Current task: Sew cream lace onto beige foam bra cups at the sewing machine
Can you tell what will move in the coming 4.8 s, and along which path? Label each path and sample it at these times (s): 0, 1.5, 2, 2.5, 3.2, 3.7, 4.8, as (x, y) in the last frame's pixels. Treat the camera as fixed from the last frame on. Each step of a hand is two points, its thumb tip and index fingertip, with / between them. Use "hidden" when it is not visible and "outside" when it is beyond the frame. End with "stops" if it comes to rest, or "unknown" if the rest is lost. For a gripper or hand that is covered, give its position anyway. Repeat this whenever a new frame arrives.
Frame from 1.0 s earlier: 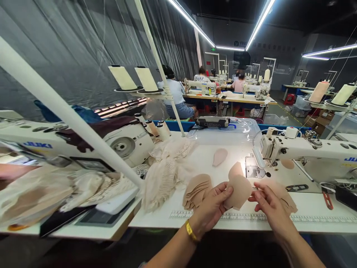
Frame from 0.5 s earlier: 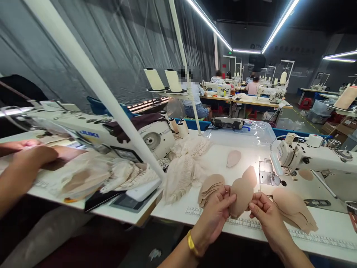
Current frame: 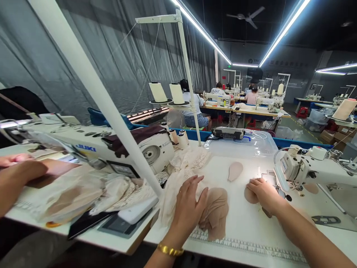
stack of beige foam bra cups: (301, 219) (301, 219) (301, 219) (283, 244) (282, 257) (280, 259) outside
single beige foam bra cup: (235, 171) (287, 223) (295, 215) hidden hidden hidden hidden
left hand: (204, 189)/(204, 179) (298, 246)/(295, 232) (212, 197)/(200, 190) unknown
right hand: (261, 199)/(250, 192) (301, 222)/(293, 207) (308, 222)/(300, 205) (273, 261)/(269, 231) (303, 247)/(295, 225) (287, 250)/(282, 236) unknown

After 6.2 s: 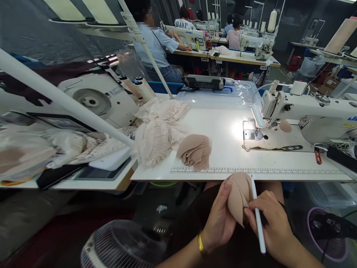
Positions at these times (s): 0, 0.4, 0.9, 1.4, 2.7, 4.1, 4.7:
stack of beige foam bra cups: (239, 197) (239, 199) (254, 226) (247, 218) (244, 209) (236, 199) (237, 199)
white marking pen: (258, 213) (262, 205) (266, 190) (276, 203) (274, 220) (274, 172) (274, 173)
left hand: (229, 182)/(235, 175) (228, 184)/(232, 176) (238, 191)/(255, 194) (236, 202)/(244, 189) (230, 192)/(238, 183) (225, 211)/(231, 182) (226, 212)/(231, 184)
right hand: (249, 210)/(248, 212) (251, 202)/(251, 199) (272, 188)/(259, 183) (262, 202)/(261, 194) (260, 217)/(260, 207) (268, 172)/(264, 180) (268, 175)/(263, 182)

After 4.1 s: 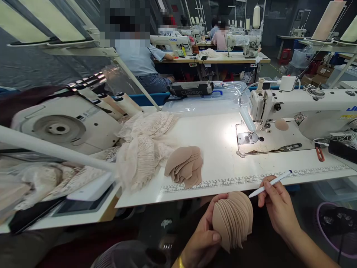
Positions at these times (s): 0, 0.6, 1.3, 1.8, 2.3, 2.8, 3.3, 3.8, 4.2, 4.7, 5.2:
white marking pen: (271, 184) (271, 186) (273, 187) (266, 191) (267, 190) (264, 194) (263, 201) (267, 199) (266, 194) (261, 199) (262, 197)
left hand: (219, 238)/(226, 197) (220, 239)/(226, 200) (220, 236)/(225, 197) (220, 233)/(225, 196) (220, 233)/(224, 195) (221, 232)/(225, 196) (222, 232)/(224, 196) (223, 234)/(225, 197) (224, 233)/(225, 196) (225, 232)/(227, 196) (226, 230)/(227, 194)
right hand: (266, 181)/(262, 190) (265, 186)/(261, 194) (267, 187)/(263, 196) (262, 190)/(257, 200) (261, 190)/(257, 200) (259, 193)/(253, 204) (255, 206)/(249, 208) (258, 203)/(252, 204) (260, 195)/(253, 201) (255, 202)/(249, 208) (255, 200)/(249, 207)

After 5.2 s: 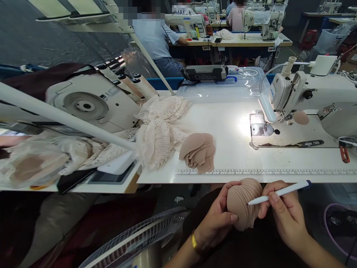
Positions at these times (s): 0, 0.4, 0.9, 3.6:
stack of beige foam bra cups: (244, 203) (244, 203) (246, 204) (238, 196)
white marking pen: (279, 193) (275, 195) (280, 199) (279, 176)
left hand: (238, 219)/(240, 184) (239, 219)/(240, 184) (240, 219)/(241, 183) (233, 217)/(250, 174)
right hand: (271, 195)/(264, 201) (269, 196)/(261, 200) (274, 200)/(266, 197) (275, 170)/(268, 182)

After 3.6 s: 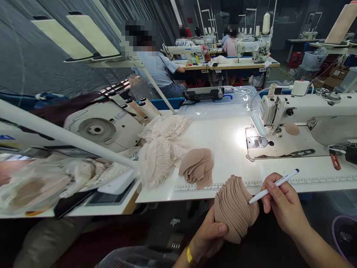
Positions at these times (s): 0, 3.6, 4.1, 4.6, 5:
stack of beige foam bra cups: (235, 208) (240, 205) (224, 170) (200, 129) (193, 129)
stack of beige foam bra cups: (197, 166) (197, 166) (197, 166) (197, 166) (209, 171)
white marking pen: (273, 186) (273, 204) (279, 189) (278, 178) (240, 173)
left hand: (231, 228)/(247, 186) (236, 226)/(246, 188) (223, 184)/(224, 158) (204, 132)/(189, 123) (207, 185)/(207, 158)
right hand: (268, 180)/(264, 192) (262, 206)/(257, 216) (272, 189)/(265, 195) (269, 177)/(263, 178) (232, 171)/(229, 166)

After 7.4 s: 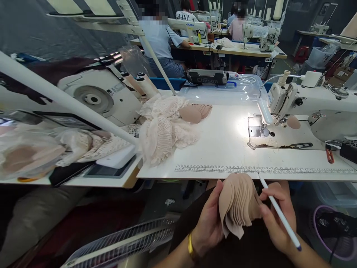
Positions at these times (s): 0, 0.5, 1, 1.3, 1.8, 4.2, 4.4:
stack of beige foam bra cups: (239, 203) (232, 190) (249, 213) (254, 217) (242, 190) (237, 189) (239, 187)
white marking pen: (279, 212) (252, 223) (276, 189) (275, 203) (288, 196) (275, 188) (279, 186)
left hand: (224, 179)/(245, 180) (213, 171)/(238, 168) (228, 179)/(244, 175) (236, 188)/(245, 182) (218, 185)/(230, 171) (216, 185)/(229, 175) (219, 185)/(229, 175)
right hand: (261, 206)/(262, 192) (246, 211)/(242, 213) (274, 192)/(266, 175) (269, 199)/(264, 182) (277, 189)/(272, 186) (269, 185)/(262, 189) (270, 184)/(264, 187)

